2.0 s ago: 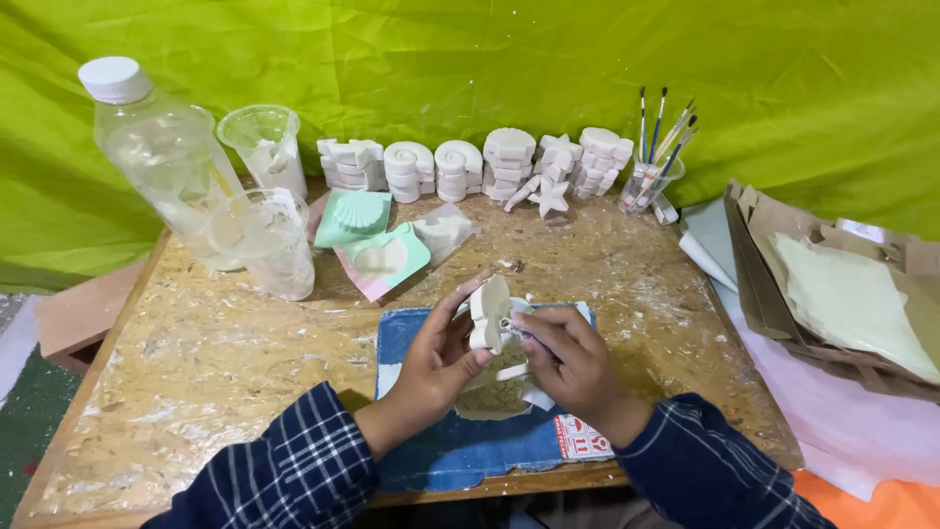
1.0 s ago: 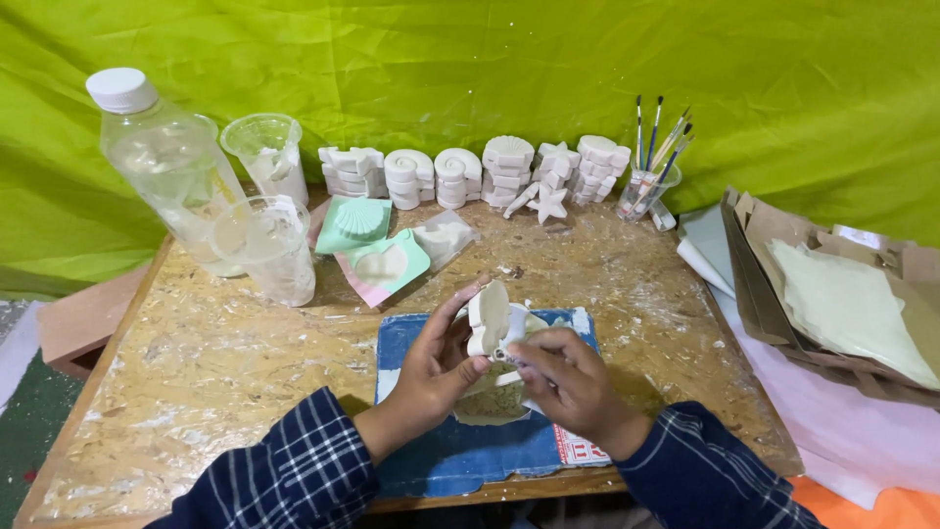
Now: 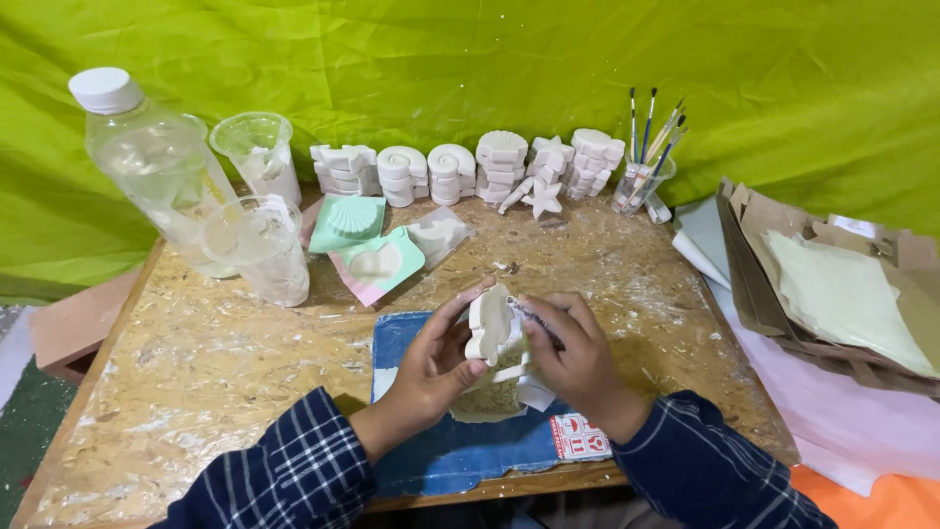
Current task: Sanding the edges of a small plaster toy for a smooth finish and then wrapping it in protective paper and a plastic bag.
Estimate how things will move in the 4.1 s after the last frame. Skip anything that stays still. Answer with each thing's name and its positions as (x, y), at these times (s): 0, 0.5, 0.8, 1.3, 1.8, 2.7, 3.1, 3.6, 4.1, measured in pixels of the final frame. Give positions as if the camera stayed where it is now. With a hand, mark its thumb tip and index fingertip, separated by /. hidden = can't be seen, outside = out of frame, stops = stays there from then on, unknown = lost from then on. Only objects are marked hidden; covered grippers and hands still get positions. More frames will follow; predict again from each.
small white plaster toy: (488, 323) (491, 327) (493, 325) (494, 325) (493, 330) (497, 335) (497, 342) (500, 339) (504, 346)
small metal scraping tool: (535, 320) (520, 335) (517, 335) (509, 363) (509, 370) (521, 342) (537, 324) (526, 332) (521, 352)
left hand: (488, 363)/(480, 290) (492, 370)/(484, 294) (495, 371)/(484, 293) (492, 370)/(484, 293) (487, 370)/(488, 295) (499, 381)/(492, 301) (493, 386)/(494, 306) (497, 388)/(502, 307) (500, 396)/(502, 313)
right hand: (527, 324)/(519, 300) (522, 345)/(514, 323) (524, 347)/(514, 325) (512, 370)/(502, 350) (512, 386)/(506, 355) (528, 346)/(516, 329) (535, 336)/(533, 303) (526, 344)/(525, 315) (522, 364)/(520, 336)

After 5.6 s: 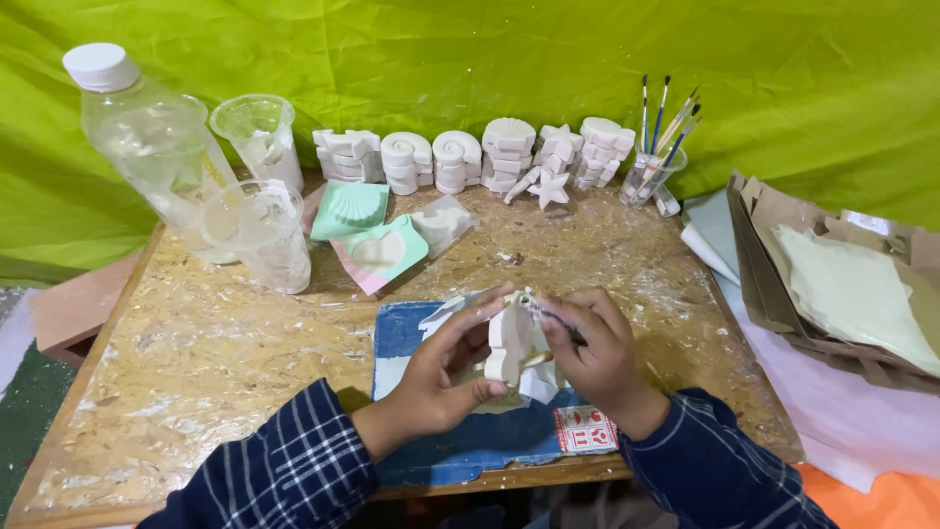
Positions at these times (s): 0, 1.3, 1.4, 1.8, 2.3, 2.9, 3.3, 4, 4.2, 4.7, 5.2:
small white plaster toy: (508, 339) (496, 319) (495, 321) (493, 317) (488, 313) (495, 318) (499, 323) stops
small metal scraping tool: (552, 317) (519, 366) (534, 336) (544, 342) (547, 348) (546, 343) (551, 331) (522, 359) (542, 334) (538, 348) (520, 368)
left hand: (504, 388)/(504, 307) (490, 371)/(485, 288) (498, 372)/(486, 289) (491, 365)/(481, 283) (484, 359)/(474, 277) (492, 360)/(485, 281) (499, 367)/(494, 288) stops
right hand: (545, 324)/(543, 295) (526, 383)/(522, 353) (542, 340)/(531, 320) (539, 339)/(528, 317) (544, 346)/(536, 327) (532, 340)/(528, 318) (541, 331)/(539, 311) (520, 367)/(516, 349) (535, 339)/(528, 322) (535, 347)/(526, 332) (527, 379)/(529, 356)

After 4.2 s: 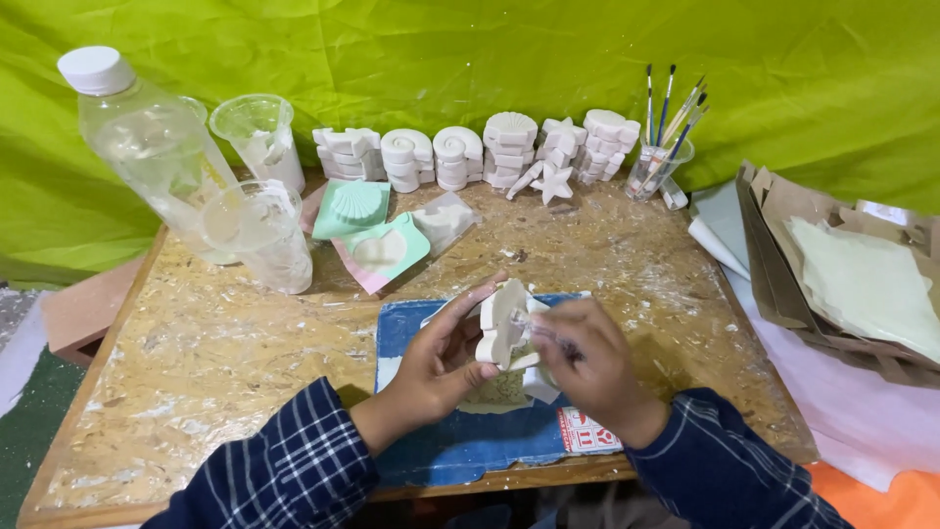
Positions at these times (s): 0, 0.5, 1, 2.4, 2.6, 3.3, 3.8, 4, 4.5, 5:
small white plaster toy: (501, 322) (500, 318) (501, 320) (502, 326) (503, 324) (507, 326) (506, 329) (507, 332) (510, 336) (514, 336)
small metal scraping tool: (543, 332) (539, 347) (521, 368) (520, 377) (536, 346) (524, 368) (532, 343) (551, 319) (547, 327) (537, 343)
left hand: (499, 368)/(494, 284) (498, 363)/(490, 281) (493, 367)/(492, 285) (501, 374)/(496, 290) (503, 373)/(496, 290) (500, 376)/(502, 293) (507, 377)/(502, 294) (510, 378)/(506, 293) (505, 386)/(507, 296) (509, 389)/(510, 297)
right hand: (537, 337)/(529, 321) (536, 346)/(527, 331) (529, 378)/(529, 356) (529, 383)/(520, 372) (535, 346)/(529, 330) (527, 375)/(529, 356) (530, 350)/(532, 342) (546, 318)/(541, 306) (542, 339)/(549, 317) (530, 354)/(537, 327)

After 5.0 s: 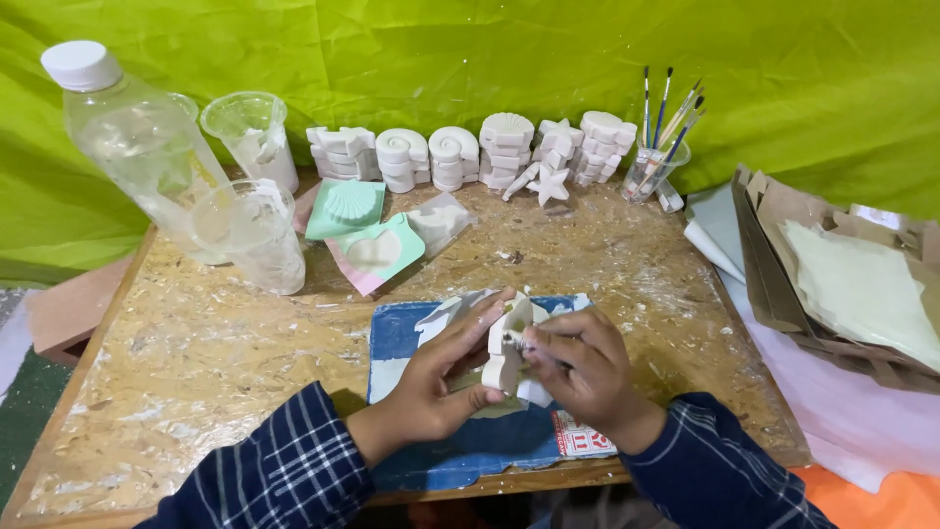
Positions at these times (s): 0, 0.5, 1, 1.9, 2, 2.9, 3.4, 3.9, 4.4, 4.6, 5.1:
small white plaster toy: (508, 342) (508, 344) (505, 342) (478, 302) (469, 291) (471, 305) (469, 310) (469, 309) (469, 308) (473, 308) (478, 311)
small metal scraping tool: (532, 348) (520, 360) (518, 358) (565, 301) (563, 299) (542, 318) (540, 325) (536, 331) (528, 339) (536, 335) (533, 324)
left hand: (504, 397)/(504, 302) (505, 400)/(502, 306) (502, 395)/(499, 301) (438, 326)/(462, 269) (420, 305)/(463, 269) (487, 339)/(468, 276) (489, 347)/(467, 275) (486, 342)/(469, 272) (487, 340)/(472, 273) (480, 341)/(470, 284) (479, 338)/(487, 299)
right hand: (524, 359)/(532, 332) (521, 370)/(527, 349) (522, 372)/(526, 348) (556, 299)/(556, 278) (555, 297)/(555, 277) (529, 319)/(526, 298) (526, 331)/(525, 312) (529, 329)/(524, 308) (521, 341)/(515, 320) (525, 340)/(520, 318) (534, 328)/(527, 306)

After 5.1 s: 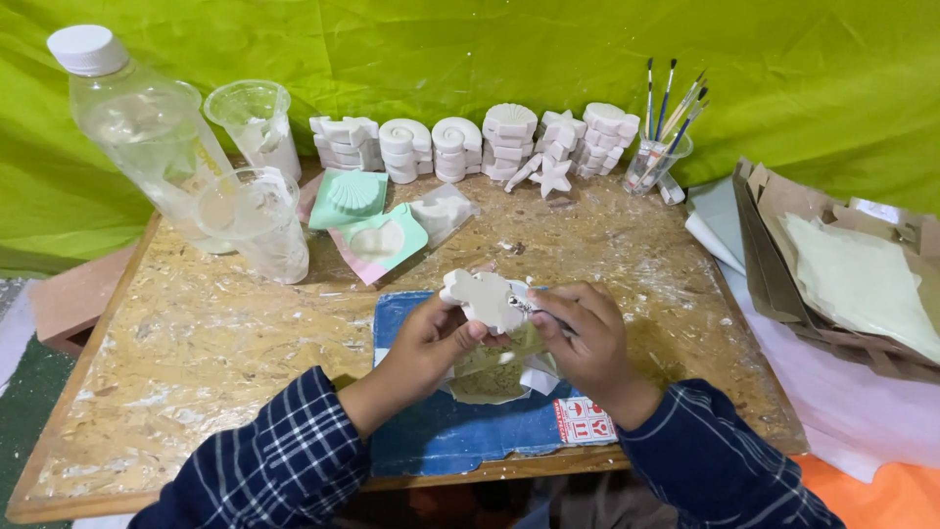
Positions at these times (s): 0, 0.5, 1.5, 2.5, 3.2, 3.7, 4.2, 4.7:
small metal scraping tool: (538, 312) (527, 309) (547, 304) (506, 345) (518, 322) (512, 332) (512, 348) (522, 321)
left hand: (484, 324)/(492, 287) (471, 310)/(491, 275) (446, 282)/(479, 258) (449, 290)/(474, 255) (445, 299)/(462, 256) (454, 303)/(474, 266) (461, 311)/(480, 274) (455, 307)/(483, 271)
right hand: (538, 315)/(531, 294) (531, 313)/(525, 294) (539, 306)/(532, 281) (505, 349)/(494, 332) (520, 327)/(512, 307) (517, 337)/(505, 317) (509, 356)/(496, 336) (528, 325)/(518, 303)

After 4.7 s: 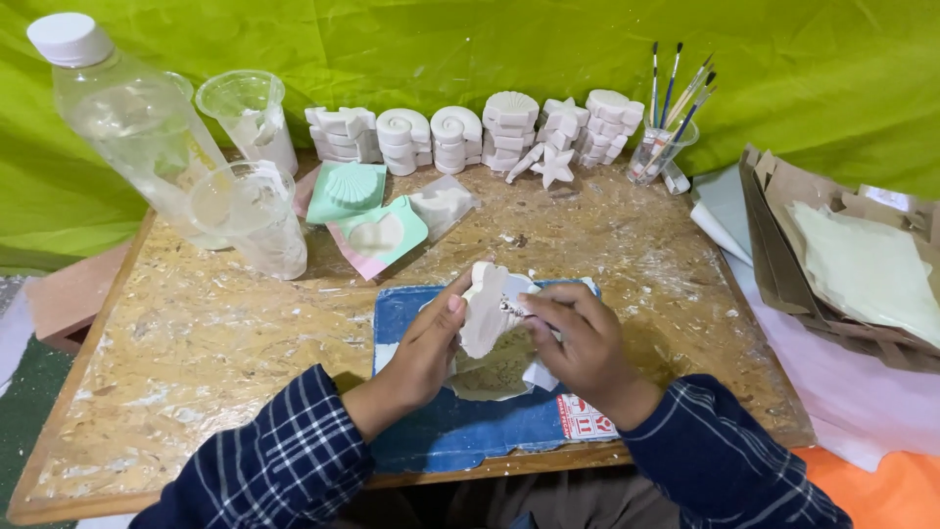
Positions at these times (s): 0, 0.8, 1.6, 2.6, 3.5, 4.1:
small white plaster toy: (483, 309) (491, 313) (498, 324) (494, 329) (498, 323) (498, 321)
small metal scraping tool: (524, 314) (505, 342) (521, 325) (512, 330) (512, 318) (513, 319)
left hand: (456, 301)/(484, 263) (465, 302)/(493, 270) (482, 309)/(512, 281) (476, 315)/(503, 286) (482, 312)/(506, 281) (475, 311)/(501, 273)
right hand: (531, 319)/(520, 296) (515, 346)/(508, 328) (522, 336)/(524, 322) (524, 337)/(522, 322) (524, 325)/(519, 306) (527, 328)/(521, 312)

